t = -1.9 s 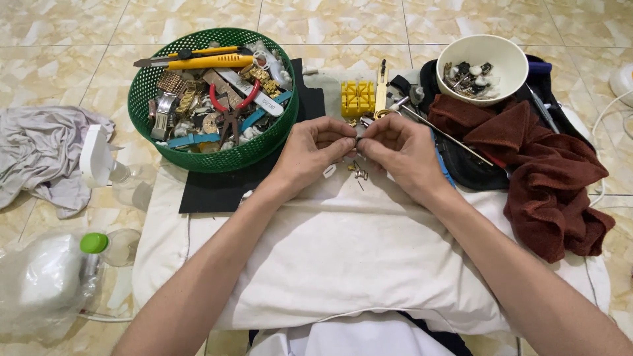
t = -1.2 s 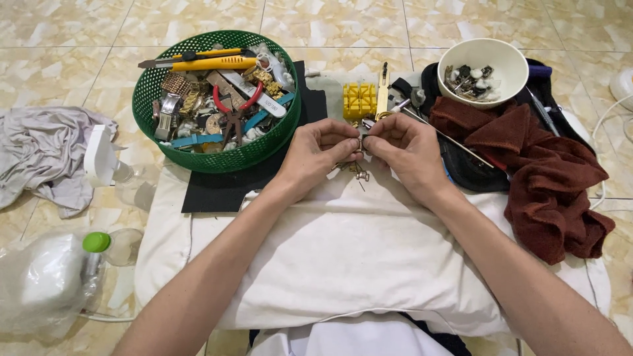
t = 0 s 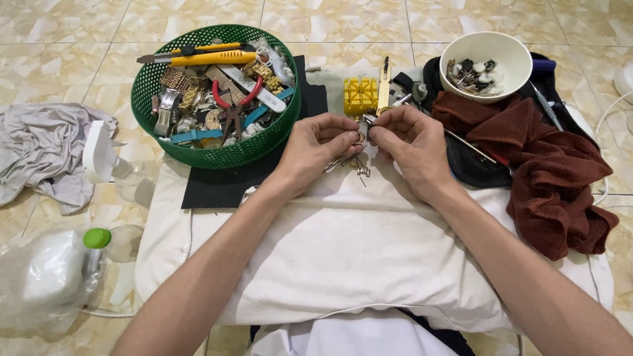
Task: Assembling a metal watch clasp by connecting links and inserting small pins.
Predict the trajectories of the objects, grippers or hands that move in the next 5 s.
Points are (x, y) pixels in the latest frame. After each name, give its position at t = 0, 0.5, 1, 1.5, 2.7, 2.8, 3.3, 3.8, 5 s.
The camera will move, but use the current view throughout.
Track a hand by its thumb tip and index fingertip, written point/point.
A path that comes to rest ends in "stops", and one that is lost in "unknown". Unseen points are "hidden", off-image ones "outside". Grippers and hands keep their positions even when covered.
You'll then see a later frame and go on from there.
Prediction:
small metal watch link: (361, 136) (362, 137) (361, 139) (361, 139) (359, 140) (359, 140) (359, 139) (361, 139) (351, 127)
left hand: (357, 137)/(360, 125) (358, 137)/(363, 126) (358, 139)/(360, 127) (359, 144)/(362, 132) (358, 140)/(359, 127) (358, 140)/(359, 127) (357, 140)/(358, 129) (358, 143)/(361, 130) (347, 127)/(345, 108)
right hand: (375, 132)/(376, 123) (367, 134)/(369, 126) (369, 137)/(370, 128) (371, 135)/(371, 128) (369, 141)/(368, 133) (370, 140)/(368, 132) (369, 138)/(368, 130) (371, 138)/(370, 130) (377, 146)/(366, 141)

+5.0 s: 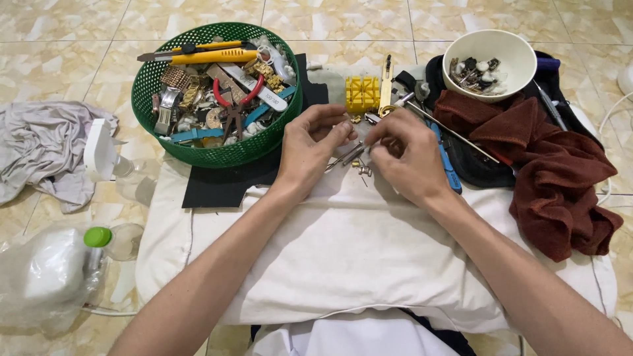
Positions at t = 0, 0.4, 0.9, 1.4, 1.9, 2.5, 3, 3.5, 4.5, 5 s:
yellow plastic watch band holder block: (362, 93) (362, 93) (362, 93) (362, 93) (359, 90) (337, 124) (362, 132) (341, 106) (329, 95) (329, 95)
left hand: (349, 126)/(346, 107) (349, 127)/(353, 116) (343, 122)/(346, 114) (343, 131)/(351, 124) (325, 122)/(336, 109) (342, 139)/(340, 100) (363, 158)/(354, 100) (345, 129)/(325, 85) (354, 151)/(355, 146) (357, 134)/(364, 121)
right hand: (379, 145)/(367, 140) (375, 132)/(360, 128) (374, 134)/(377, 130) (370, 125)/(367, 92) (352, 122)/(342, 103) (368, 144)/(356, 118) (363, 155)/(371, 107) (367, 161)/(363, 148) (386, 134)/(382, 128) (391, 136)/(384, 124)

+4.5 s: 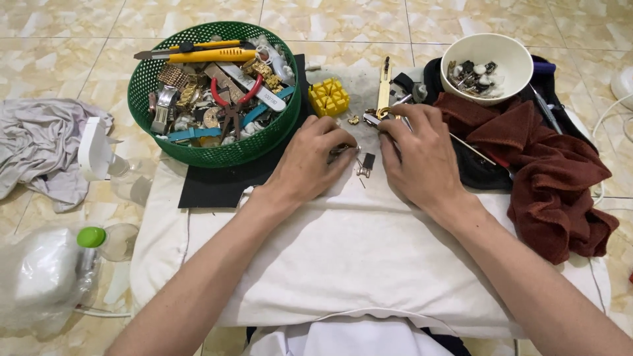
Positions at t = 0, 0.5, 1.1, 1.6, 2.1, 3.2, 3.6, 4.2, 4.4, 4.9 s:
gold ring-shaped watch case: (383, 113) (386, 115) (389, 117) (388, 119) (358, 121) (343, 120) (344, 121) (345, 122) (346, 123) (343, 119)
left hand: (353, 152)/(354, 146) (356, 134)/(363, 122) (348, 136)/(359, 125) (350, 137)/(358, 125) (357, 123)/(356, 118) (341, 112)/(340, 115) (341, 113)/(340, 116) (343, 113)/(342, 117) (343, 114)/(342, 117) (340, 108)/(339, 112)
right hand: (386, 135)/(381, 128) (390, 137)/(383, 124) (396, 124)/(389, 113) (400, 115)/(392, 109) (366, 133)/(367, 125) (373, 114)/(374, 109) (374, 114)/(374, 109) (365, 116)/(369, 113) (366, 116)/(367, 113) (350, 183)/(346, 178)

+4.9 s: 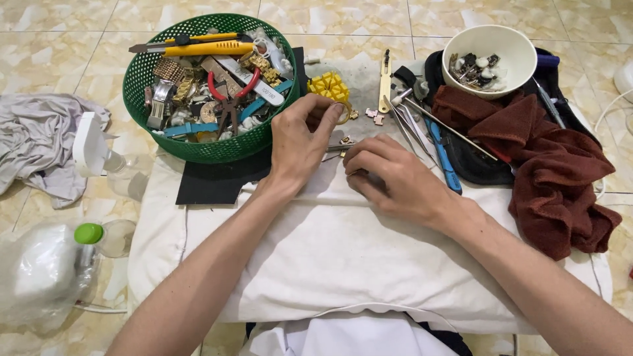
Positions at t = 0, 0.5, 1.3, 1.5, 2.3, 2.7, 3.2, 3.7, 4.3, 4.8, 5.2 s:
steel tweezers: (410, 132) (410, 132) hidden hidden hidden (393, 108) (377, 106) (383, 113) (378, 112) stops
left hand: (339, 104)/(338, 107) (323, 99)/(330, 101) (335, 120)/(338, 117) (335, 120)/(339, 119) (358, 141)/(358, 139) (357, 134)/(354, 136) (360, 134)/(357, 136) (357, 136)/(354, 138) (358, 133)/(355, 135) (355, 132)/(354, 135) (349, 121)/(348, 124)
right hand: (349, 179)/(345, 174) (335, 182)/(327, 178) (356, 151)/(356, 144) (355, 149)/(352, 144) (370, 143)/(377, 142) (389, 135)/(391, 131) (385, 149)/(374, 140) (388, 151)/(382, 147) (383, 149)/(384, 141) (382, 144)/(385, 128) (363, 160)/(357, 143)

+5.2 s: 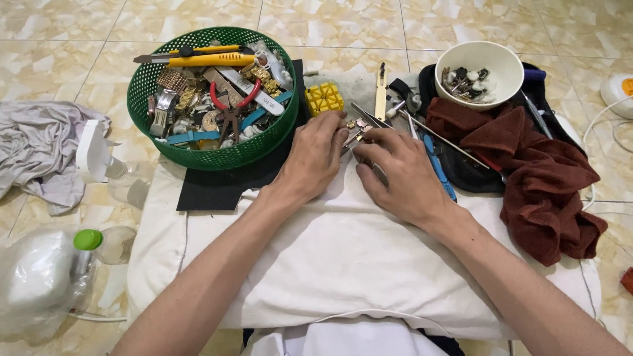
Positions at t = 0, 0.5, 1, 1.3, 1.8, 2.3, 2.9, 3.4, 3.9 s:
left hand: (346, 129)/(345, 132) (341, 125)/(341, 130) (341, 124)/(341, 131) (340, 123)/(341, 129) (346, 130)/(343, 133) (345, 130)/(344, 134) (354, 137)/(352, 144) (358, 144)/(358, 143) (355, 139)/(354, 143)
right hand: (360, 167)/(354, 151) (377, 148)/(370, 141) (369, 148)/(370, 142) (369, 149)/(371, 138) (370, 144)/(374, 141) (371, 145)/(372, 138) (371, 135)/(367, 123) stops

